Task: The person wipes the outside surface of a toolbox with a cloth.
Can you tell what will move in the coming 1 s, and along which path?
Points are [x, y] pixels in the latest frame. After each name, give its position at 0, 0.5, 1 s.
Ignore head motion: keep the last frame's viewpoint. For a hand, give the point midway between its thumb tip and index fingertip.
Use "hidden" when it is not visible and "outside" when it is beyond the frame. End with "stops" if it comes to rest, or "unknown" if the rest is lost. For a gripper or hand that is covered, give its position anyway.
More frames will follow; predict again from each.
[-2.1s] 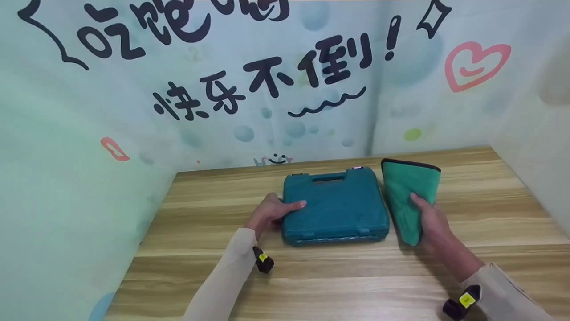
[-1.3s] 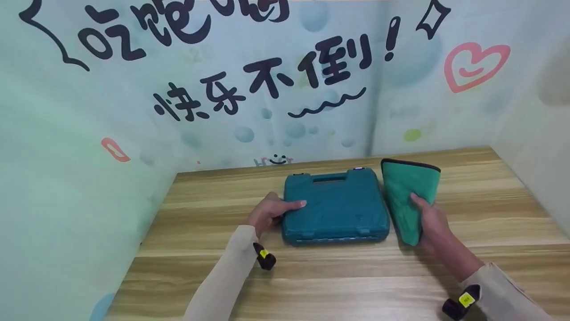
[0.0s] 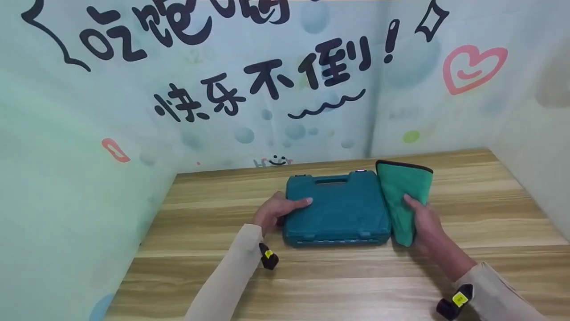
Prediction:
green cloth with black trim: [403, 195] [403, 195] [414, 188]
right hand: [404, 188] [401, 187] [416, 182]

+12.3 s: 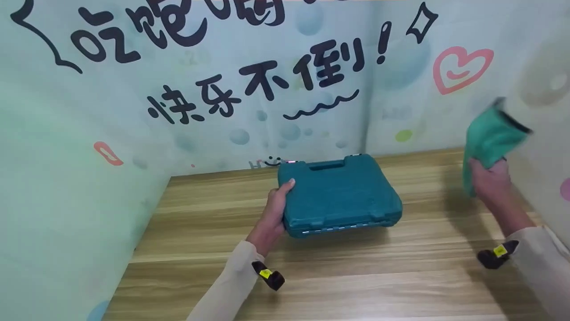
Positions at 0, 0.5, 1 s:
teal plastic toolbox: [339, 195] [343, 209] hidden
green cloth with black trim: [491, 143] [443, 189] hidden
left hand: [286, 176] [291, 187] unknown
right hand: [465, 154] [440, 192] unknown

